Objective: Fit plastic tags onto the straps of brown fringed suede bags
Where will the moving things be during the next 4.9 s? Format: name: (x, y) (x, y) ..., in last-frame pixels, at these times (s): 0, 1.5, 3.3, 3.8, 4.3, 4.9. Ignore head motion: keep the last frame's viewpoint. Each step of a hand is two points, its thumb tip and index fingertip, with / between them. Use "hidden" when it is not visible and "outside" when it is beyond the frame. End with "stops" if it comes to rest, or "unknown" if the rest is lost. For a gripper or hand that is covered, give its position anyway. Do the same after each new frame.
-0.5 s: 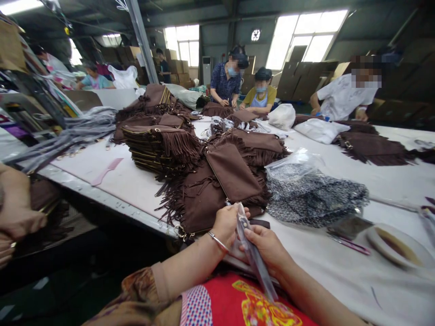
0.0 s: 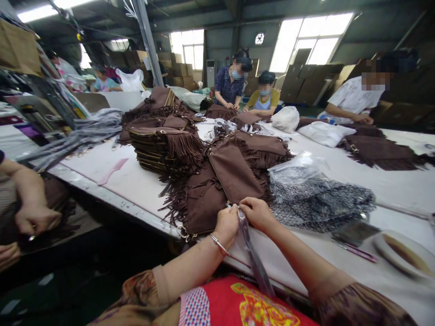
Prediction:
translucent plastic sleeve: (249, 244) (229, 207) hidden hidden (242, 219) (236, 223)
brown strap with gold clasp: (256, 261) hidden hidden hidden (240, 226) (233, 232)
left hand: (239, 202)/(242, 212) (234, 235)/(237, 235) unknown
right hand: (242, 205)/(238, 207) (237, 231)/(234, 234) (408, 240)/(406, 241) (379, 215)/(375, 216) (373, 226)/(368, 229) (252, 243)/(253, 252)

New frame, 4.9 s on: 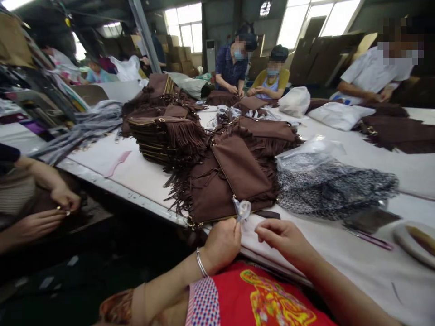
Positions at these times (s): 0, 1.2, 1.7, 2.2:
left hand: (239, 224)/(239, 234) (236, 226)/(238, 234) (67, 204)/(92, 215) (219, 213)/(224, 220)
right hand: (260, 231)/(261, 239) (239, 224)/(242, 232) unknown

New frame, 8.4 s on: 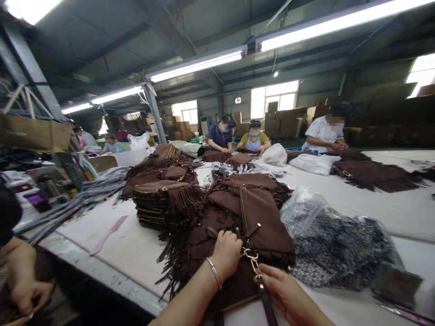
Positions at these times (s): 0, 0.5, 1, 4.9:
small brown suede pouch: (265, 225) (264, 223) (262, 222) (234, 224)
left hand: (244, 256)/(245, 252) (261, 265)/(259, 265) unknown

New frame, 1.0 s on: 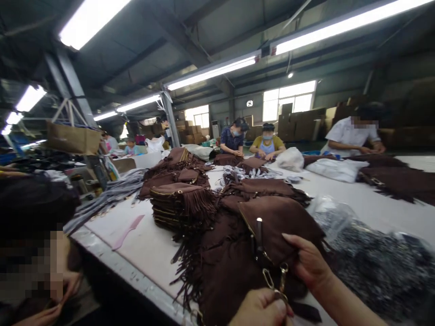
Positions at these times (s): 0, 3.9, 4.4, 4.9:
small brown suede pouch: (280, 231) (250, 231) stops

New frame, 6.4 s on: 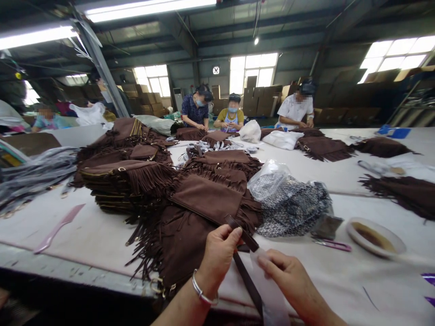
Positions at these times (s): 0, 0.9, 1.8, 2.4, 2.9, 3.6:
translucent plastic sleeve: (271, 294) (269, 298) (257, 266) (250, 253) (242, 244) (231, 259)
brown strap with gold clasp: (246, 276) (253, 291) (264, 275) (259, 266) (244, 272) (226, 272)
left hand: (242, 229)/(242, 236) (253, 253)/(251, 262) (245, 232)/(248, 237) (246, 241)/(251, 250) (251, 255)/(253, 254) (226, 268)/(232, 281)
right hand: (259, 259)/(267, 278) (253, 262)/(255, 274) (243, 233)/(247, 248) (235, 225)/(240, 238) (239, 222)/(241, 224) (233, 242)/(242, 246)

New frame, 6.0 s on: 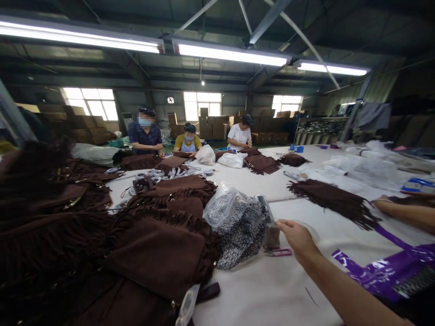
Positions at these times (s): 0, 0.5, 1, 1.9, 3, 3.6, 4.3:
translucent plastic sleeve: hidden (188, 312) (184, 324) (187, 323) (192, 307) (209, 298) (210, 294)
right hand: (275, 225)/(275, 226) (244, 288)/(246, 294) outside outside (195, 318)/(182, 325) (215, 314)/(215, 322) (204, 310)/outside

